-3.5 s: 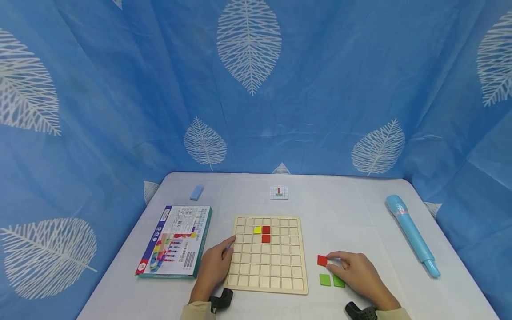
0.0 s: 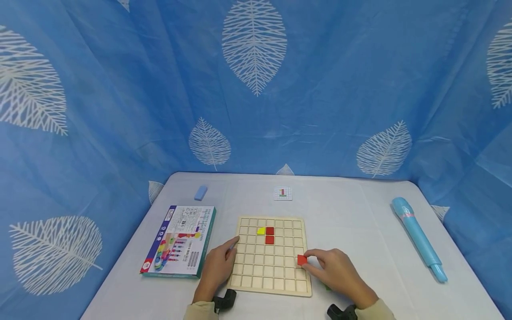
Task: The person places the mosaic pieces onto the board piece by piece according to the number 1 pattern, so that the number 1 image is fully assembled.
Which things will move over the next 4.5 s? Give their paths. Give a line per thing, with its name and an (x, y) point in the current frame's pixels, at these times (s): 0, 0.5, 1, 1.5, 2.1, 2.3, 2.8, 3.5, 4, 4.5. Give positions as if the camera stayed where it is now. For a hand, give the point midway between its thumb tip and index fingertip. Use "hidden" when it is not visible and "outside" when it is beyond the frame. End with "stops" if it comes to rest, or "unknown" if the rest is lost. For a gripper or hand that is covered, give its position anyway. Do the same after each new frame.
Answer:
red square tile: (302, 260) (290, 257) (283, 253) (274, 251) (270, 252) stops
right hand: (304, 264) (292, 260) (285, 257) (276, 254) (272, 253) (272, 252) (271, 250) (273, 250) (279, 253) (306, 269)

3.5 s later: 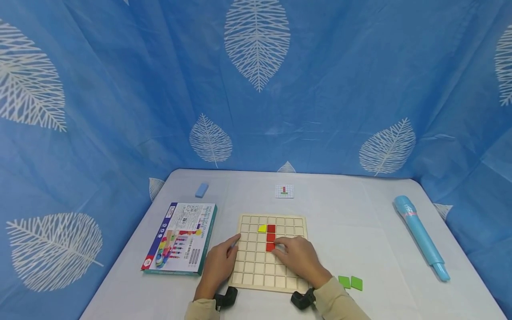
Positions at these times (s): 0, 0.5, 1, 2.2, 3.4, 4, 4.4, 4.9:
green square tile: (357, 283) (357, 283) (357, 283) (357, 283) (356, 284) (356, 282) (348, 274) (327, 262)
right hand: (274, 249) (281, 251) (308, 267) (361, 291) (363, 290) (362, 286) (353, 277) (332, 266)

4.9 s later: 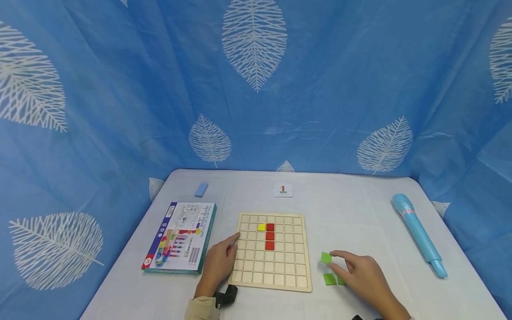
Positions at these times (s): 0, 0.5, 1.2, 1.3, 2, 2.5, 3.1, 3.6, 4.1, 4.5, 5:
green square tile: (326, 258) (309, 253) (289, 253) (286, 252) (267, 254) (260, 256) stops
right hand: (332, 262) (313, 257) (293, 256) (290, 255) (271, 255) (263, 258) (262, 256) (260, 257) (265, 255) (287, 253) (316, 256)

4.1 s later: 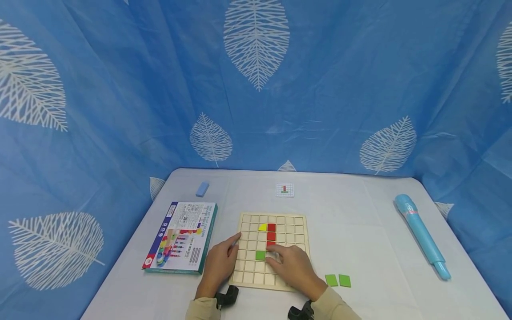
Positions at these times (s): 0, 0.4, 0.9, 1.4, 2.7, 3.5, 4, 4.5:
green square tile: (344, 280) (344, 280) (344, 280) (344, 280) (345, 281) (344, 274) (336, 270) (328, 269)
right hand: (267, 256) (288, 254) (317, 257) (343, 276) (348, 285) (348, 279) (340, 274) (332, 273)

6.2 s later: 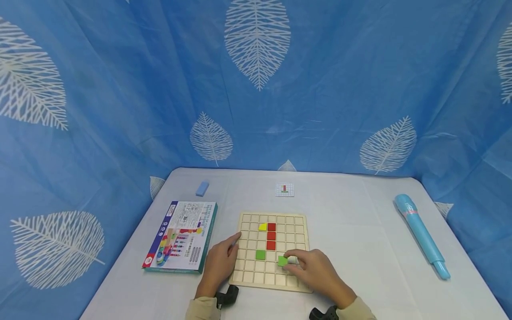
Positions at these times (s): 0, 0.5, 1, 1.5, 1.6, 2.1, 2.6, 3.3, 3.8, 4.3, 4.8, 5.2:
green square tile: (282, 261) (273, 259) (270, 257) stops
right hand: (284, 265) (275, 262) (273, 259) (273, 258) (273, 257) (272, 258) (277, 255) (317, 272) (337, 282) stops

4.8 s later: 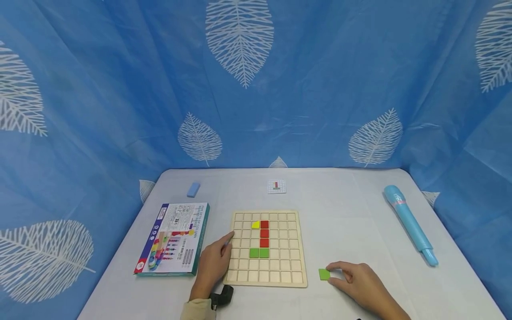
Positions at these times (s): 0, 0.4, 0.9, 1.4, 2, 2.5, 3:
green square tile: (324, 275) (324, 274) (324, 273) (319, 268) (303, 256) (287, 256) (278, 253)
right hand: (329, 278) (329, 277) (329, 276) (324, 270) (308, 259) (291, 258) (283, 254)

